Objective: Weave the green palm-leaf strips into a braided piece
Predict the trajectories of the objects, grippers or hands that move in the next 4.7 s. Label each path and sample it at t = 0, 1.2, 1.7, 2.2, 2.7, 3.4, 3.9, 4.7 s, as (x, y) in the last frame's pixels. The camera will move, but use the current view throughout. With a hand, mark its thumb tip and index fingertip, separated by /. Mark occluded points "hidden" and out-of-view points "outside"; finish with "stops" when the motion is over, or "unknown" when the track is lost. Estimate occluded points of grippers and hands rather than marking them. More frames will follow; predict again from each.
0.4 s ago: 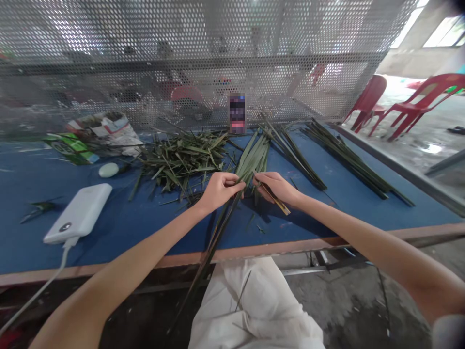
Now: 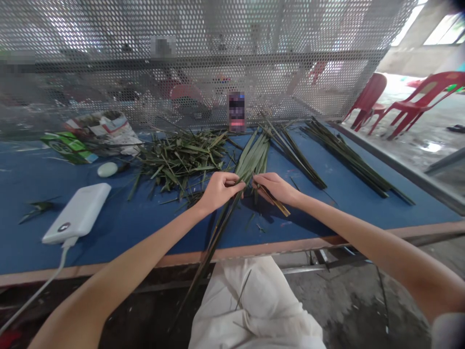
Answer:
green palm leaf with split strips: (239, 189) (241, 188) (241, 188) (242, 188) (243, 185) (243, 186) (244, 185) (246, 181)
right hand: (253, 177)/(258, 191) (255, 170)/(261, 185) (254, 172)/(264, 187) (252, 176)/(262, 192) (250, 177)/(255, 185) (255, 172)/(260, 188) (250, 181)/(256, 195) (257, 168)/(262, 182)

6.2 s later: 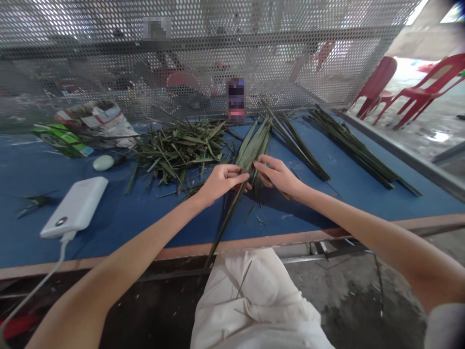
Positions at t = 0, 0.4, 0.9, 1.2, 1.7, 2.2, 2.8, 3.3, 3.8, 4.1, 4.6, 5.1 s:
left hand: (254, 175)/(250, 181) (250, 175)/(249, 183) (247, 175)/(248, 183) (244, 174)/(244, 173) (249, 171)/(246, 178) (247, 171)/(245, 177) (246, 170)/(245, 177) (247, 171)/(244, 178) stops
right hand: (252, 162)/(262, 170) (253, 162)/(263, 174) (253, 162)/(262, 171) (254, 158)/(263, 168) (259, 155)/(265, 164) (257, 159)/(258, 168) (250, 169)/(257, 180) (254, 163)/(256, 166) (253, 167)/(255, 180) (248, 173)/(259, 186) (254, 163)/(258, 166) (252, 167)/(258, 181)

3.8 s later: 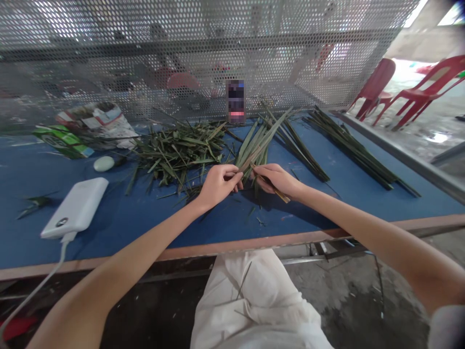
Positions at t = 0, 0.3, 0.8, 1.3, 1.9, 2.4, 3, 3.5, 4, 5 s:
green palm leaf with split strips: (247, 166) (248, 167) (248, 164) (247, 164) (249, 165) (248, 164) (248, 167) (248, 167) (239, 150) (252, 158)
yellow utility knife: (276, 191) (275, 196) (276, 188) (276, 192) (274, 195) (277, 189) (275, 196) (272, 201) (271, 185) (264, 189)
left hand: (248, 173)/(245, 183) (249, 173)/(246, 181) (247, 173)/(247, 179) (249, 174)/(246, 181) (250, 173)/(248, 177) (249, 173)/(246, 179) (246, 176)/(245, 182) (247, 175)/(246, 180) (240, 164)/(241, 170) (246, 173)/(246, 179)
right hand: (253, 168)/(255, 181) (249, 174)/(259, 187) (254, 164)/(258, 167) (252, 168)/(258, 182) (249, 171)/(254, 177) (255, 161)/(262, 170) (250, 172)/(256, 185) (247, 177)/(251, 189) (254, 168)/(255, 168) (269, 146)/(262, 149)

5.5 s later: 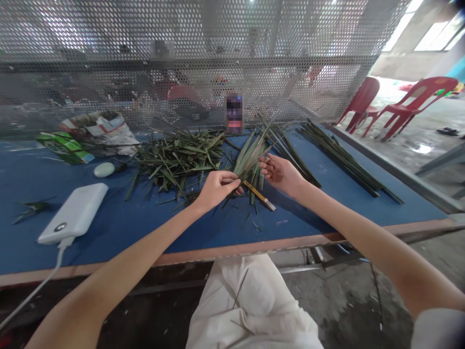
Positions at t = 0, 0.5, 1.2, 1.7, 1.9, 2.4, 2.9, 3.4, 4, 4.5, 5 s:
green palm leaf with split strips: (248, 167) (246, 168) (248, 170) (251, 170) (249, 171) (248, 171) (247, 171) (246, 168) (242, 160) (246, 145) (249, 150)
left hand: (244, 180)/(243, 186) (241, 179)/(241, 184) (246, 182)/(244, 187) (251, 187)/(248, 188) (250, 183)/(248, 186) (249, 181)/(246, 184) (246, 179)/(244, 184) (244, 178)/(241, 184) (242, 172)/(241, 176) (248, 155)/(247, 164) (250, 163)/(250, 172)
right hand: (267, 155)/(263, 158) (252, 168)/(258, 176) (255, 165)/(260, 173) (253, 166)/(252, 172) (252, 167)/(251, 172) (253, 167)/(251, 170) (251, 170)/(252, 176) (246, 173)/(248, 178) (243, 166)/(248, 176) (248, 151)/(252, 160) (249, 154)/(249, 162)

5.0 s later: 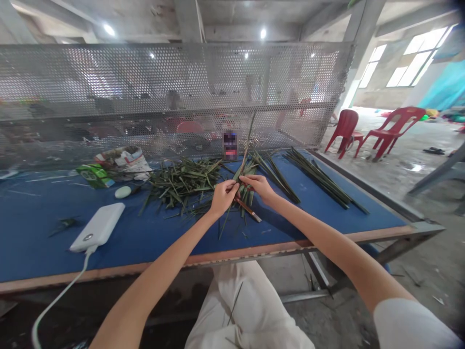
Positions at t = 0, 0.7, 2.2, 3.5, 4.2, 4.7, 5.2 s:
left hand: (241, 184)/(241, 191) (241, 185)/(241, 187) (230, 178)/(230, 180) (238, 182)/(237, 184) (237, 182)/(236, 184) (240, 184)/(239, 186) (241, 188)/(238, 191)
right hand: (240, 177)/(241, 184) (240, 178)/(239, 183) (251, 171)/(247, 170) (242, 180)/(237, 175) (239, 186)/(234, 176) (240, 180)/(238, 179) (237, 181)/(237, 181)

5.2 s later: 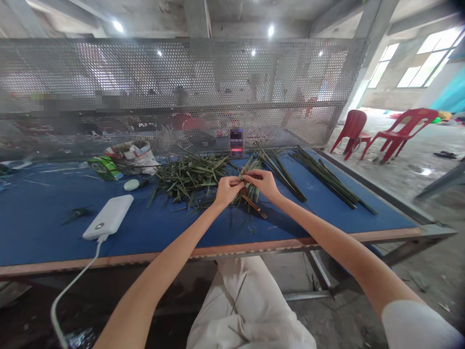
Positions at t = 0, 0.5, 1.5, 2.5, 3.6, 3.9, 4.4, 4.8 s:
left hand: (247, 184)/(244, 186) (249, 183)/(247, 186) (249, 183)/(248, 187) (238, 173)/(239, 175) (243, 176)/(242, 178) (241, 174)/(240, 176) (242, 176)/(242, 177) (246, 180)/(245, 181)
right hand: (243, 176)/(243, 177) (249, 172)/(251, 167) (254, 167)/(257, 164) (245, 180)/(242, 175) (246, 181)/(238, 173) (246, 182)/(237, 172) (251, 167)/(249, 178) (256, 164)/(255, 167)

